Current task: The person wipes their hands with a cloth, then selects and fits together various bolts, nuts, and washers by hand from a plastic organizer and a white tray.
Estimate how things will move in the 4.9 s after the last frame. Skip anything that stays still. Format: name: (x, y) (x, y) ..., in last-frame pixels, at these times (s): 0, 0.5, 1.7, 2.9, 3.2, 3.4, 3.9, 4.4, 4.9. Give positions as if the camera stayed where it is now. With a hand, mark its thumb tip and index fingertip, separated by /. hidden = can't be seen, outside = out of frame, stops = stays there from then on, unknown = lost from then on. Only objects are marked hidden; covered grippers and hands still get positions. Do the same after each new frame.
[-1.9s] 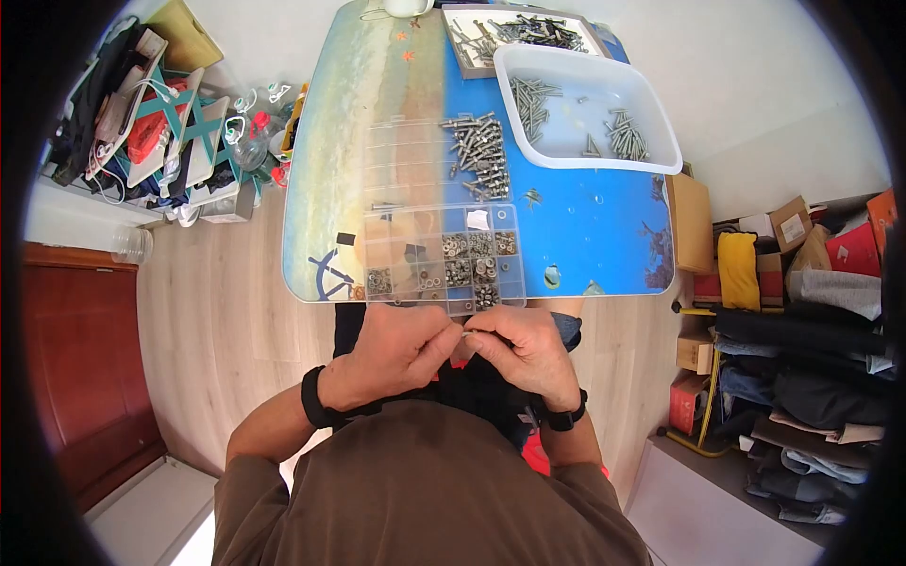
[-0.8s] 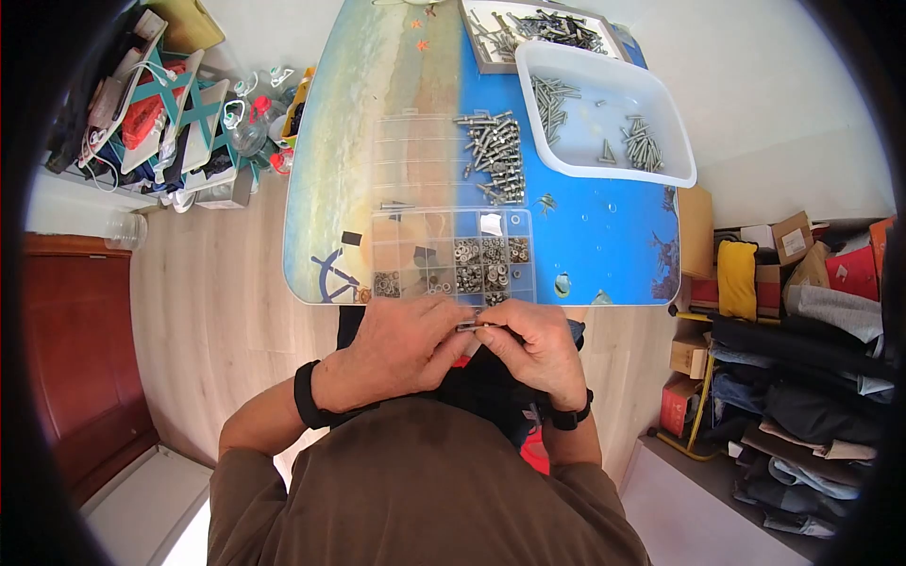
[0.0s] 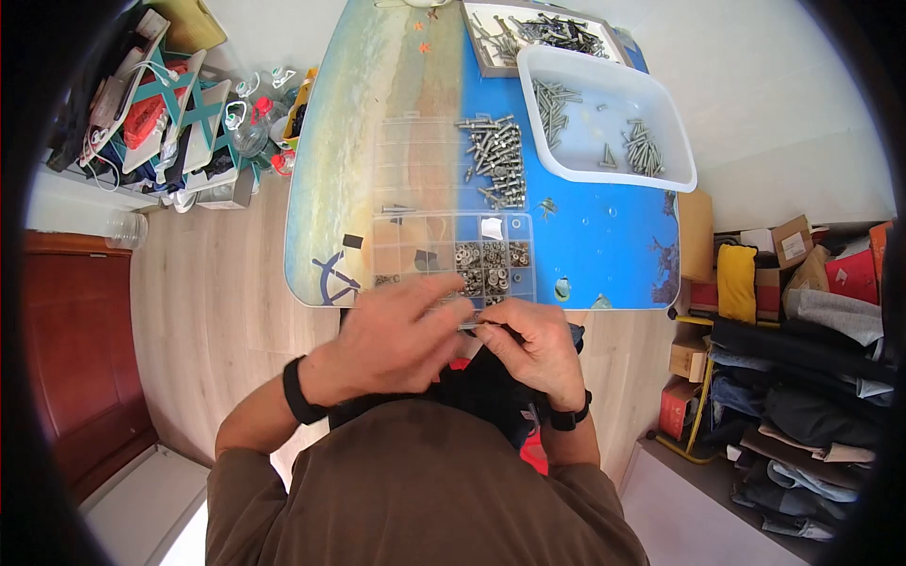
silver bolt: (470, 327) (472, 325) (472, 314) (473, 309) (473, 307) (473, 306) (471, 321) (467, 335) (464, 336)
silver bolt: (396, 211) hidden hidden (397, 207) (398, 207) (396, 205) (463, 328) (462, 346) (458, 349)
small metal nut: (482, 326) (485, 325) (488, 314) (488, 309) (488, 307) (488, 304) (488, 319) hidden hidden
left hand: (447, 323)/(457, 305) (392, 203)/(393, 200) (392, 208)/(395, 205) (392, 198)/(389, 195) (391, 200)/(391, 201) (389, 201)/(394, 191) (459, 339)/(466, 321) (458, 347)/(454, 343) (461, 354)/(458, 340)
right hand: (480, 332)/(482, 321) (481, 331)/(484, 323) (481, 318)/(485, 311) (483, 314)/(486, 307) (481, 313)/(485, 305) (481, 310)/(484, 302) (480, 326)/(481, 313) (478, 344)/(475, 335) (475, 345)/(473, 337)

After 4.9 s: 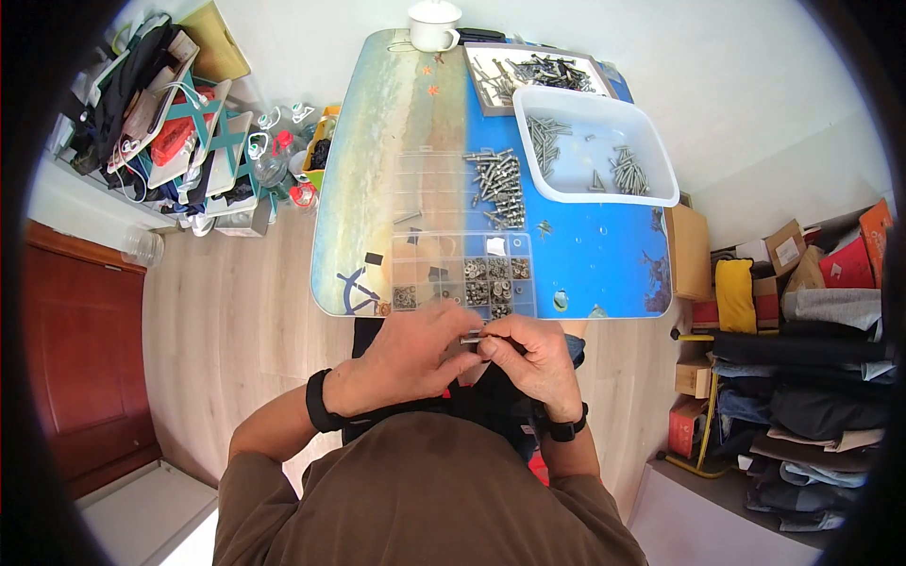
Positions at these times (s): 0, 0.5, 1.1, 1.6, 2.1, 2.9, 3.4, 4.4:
silver bolt: (474, 334) (478, 333) (474, 334) (474, 331) (477, 330) (481, 329) (482, 323) (488, 319)
left hand: (472, 347)/(469, 335) (469, 343)/(472, 333) (465, 344)/(465, 331) (464, 344)/(469, 328) (465, 345)/(471, 331) (467, 338)/(472, 327) (469, 336)/(472, 324) (473, 329)/(478, 310)
right hand: (484, 341)/(482, 335) (480, 340)/(479, 334) (482, 337)/(480, 330) (480, 336)/(481, 328) (481, 336)/(482, 330) (484, 335)/(485, 329) (485, 332)/(486, 324) (491, 327)/(490, 314)

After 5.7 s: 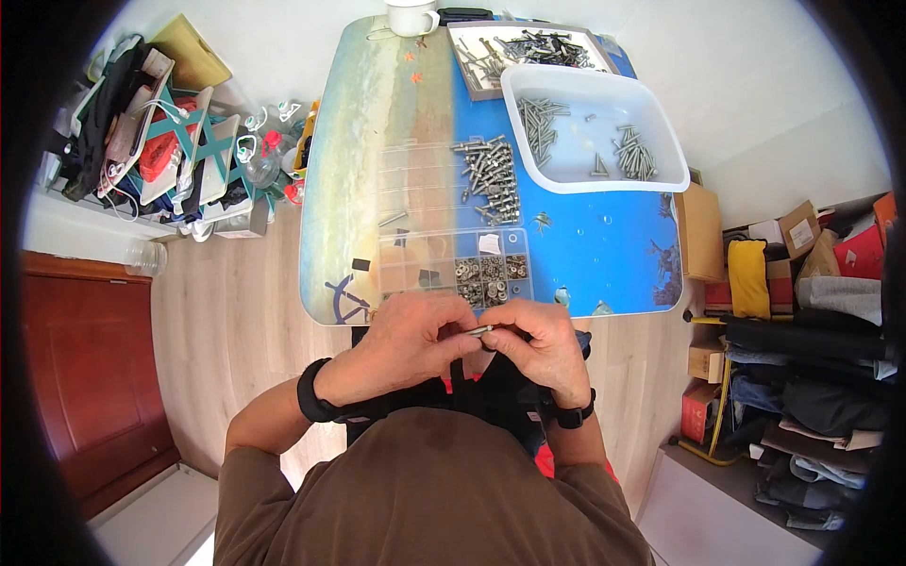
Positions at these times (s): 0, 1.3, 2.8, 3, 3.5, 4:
silver bolt: (478, 330) (475, 347) hidden hidden hidden (455, 341)
silver bolt: hidden hidden hidden (448, 422) (444, 413) (440, 368)
small metal nut: (490, 327) (481, 347) hidden hidden hidden (511, 326)
left hand: (470, 337)/(468, 331) (473, 361)/(467, 355) (477, 398)/(470, 414) (476, 409)/(468, 419) (472, 404)/(458, 412) (457, 353)/(455, 362)
right hand: (488, 334)/(483, 321) (477, 356)/(476, 345) (485, 401)/(484, 390) (484, 406)/(482, 397) (473, 405)/(471, 391) (511, 334)/(518, 324)

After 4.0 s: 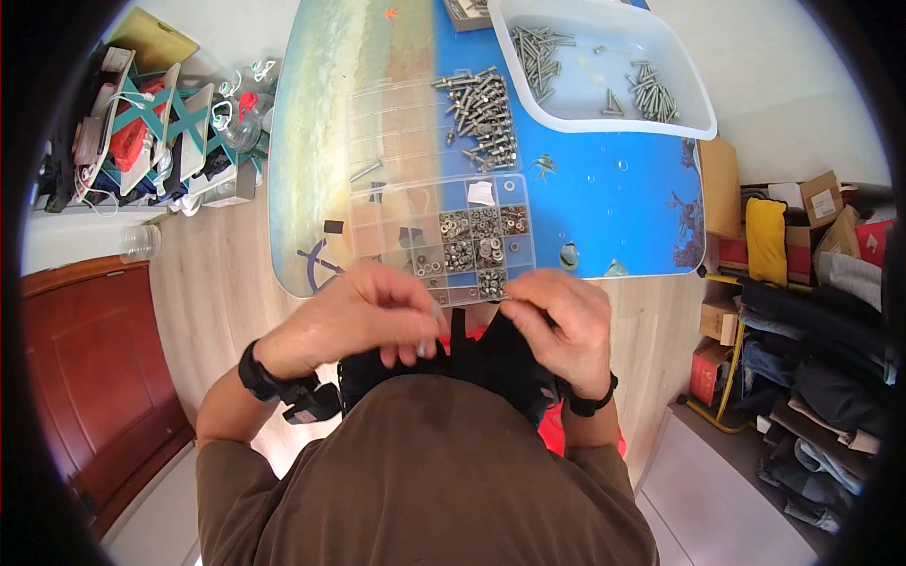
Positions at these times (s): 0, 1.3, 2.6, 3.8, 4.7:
silver bolt: (437, 317) (379, 173) (371, 181) stops
silver bolt: (422, 348) (376, 183) stops
small metal nut: (504, 297) (505, 243) hidden hidden hidden
left hand: (437, 334)/(437, 343) (364, 176)/(374, 158) (363, 164)/(356, 165) (335, 185)/(345, 161) (311, 198)/(319, 177)
right hand: (505, 306)/(513, 295) (510, 250)/(515, 243) (510, 248)/(514, 241) (498, 202)/(494, 187) (422, 145)/(421, 134)

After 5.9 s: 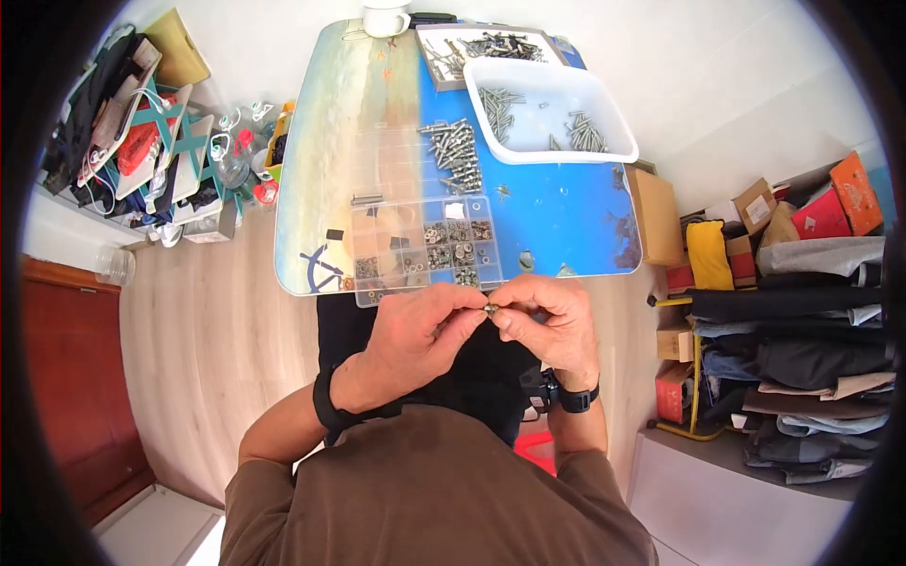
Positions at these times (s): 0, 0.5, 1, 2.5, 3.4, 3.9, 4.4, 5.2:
steel expansion bolt: (488, 308) (473, 310) (458, 306) (451, 310) (456, 315) (456, 312) (455, 310) (458, 301)
steel hex nut: (491, 308) (480, 311) (464, 305) hidden hidden (461, 312) (462, 309) (463, 303)
left hand: (477, 313)/(479, 302) (474, 319)/(472, 312) (451, 303)/(457, 309) (448, 301)/(439, 313) (453, 311)/(443, 316) (450, 313)/(443, 311) (459, 314)/(440, 308) (456, 295)/(446, 301)
right hand: (496, 313)/(491, 303) (481, 318)/(483, 306) (463, 312)/(463, 300) (454, 319)/(454, 310) (454, 322)/(455, 318) (454, 315)/(456, 311) (453, 315)/(454, 311) (457, 313)/(460, 303)

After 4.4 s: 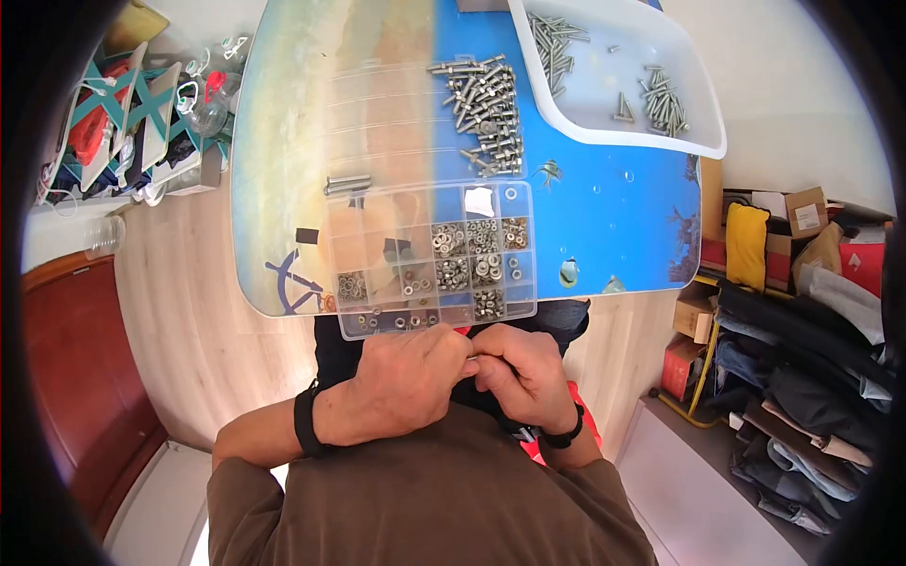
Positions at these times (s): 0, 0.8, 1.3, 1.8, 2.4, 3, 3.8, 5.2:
steel expansion bolt: (470, 358) (476, 347) (473, 373) (473, 367) (464, 346) (461, 344) (448, 345) (469, 369)
steel hex nut: (480, 356) (482, 346) (480, 374) hidden hidden (494, 348) (496, 311) hidden
left hand: (475, 365)/(451, 359) (474, 346)/(459, 347) (474, 363)/(455, 384) (468, 357)/(452, 367) (464, 346)/(447, 360) (458, 330)/(447, 365) (446, 347)/(443, 341) (456, 381)/(468, 353)
right hand: (467, 365)/(470, 357) (473, 359)/(478, 348) (473, 384)/(479, 366) (467, 372)/(477, 364) (463, 363)/(467, 345) (478, 354)/(495, 341) (492, 317)/(500, 305) (481, 372)/(478, 363)

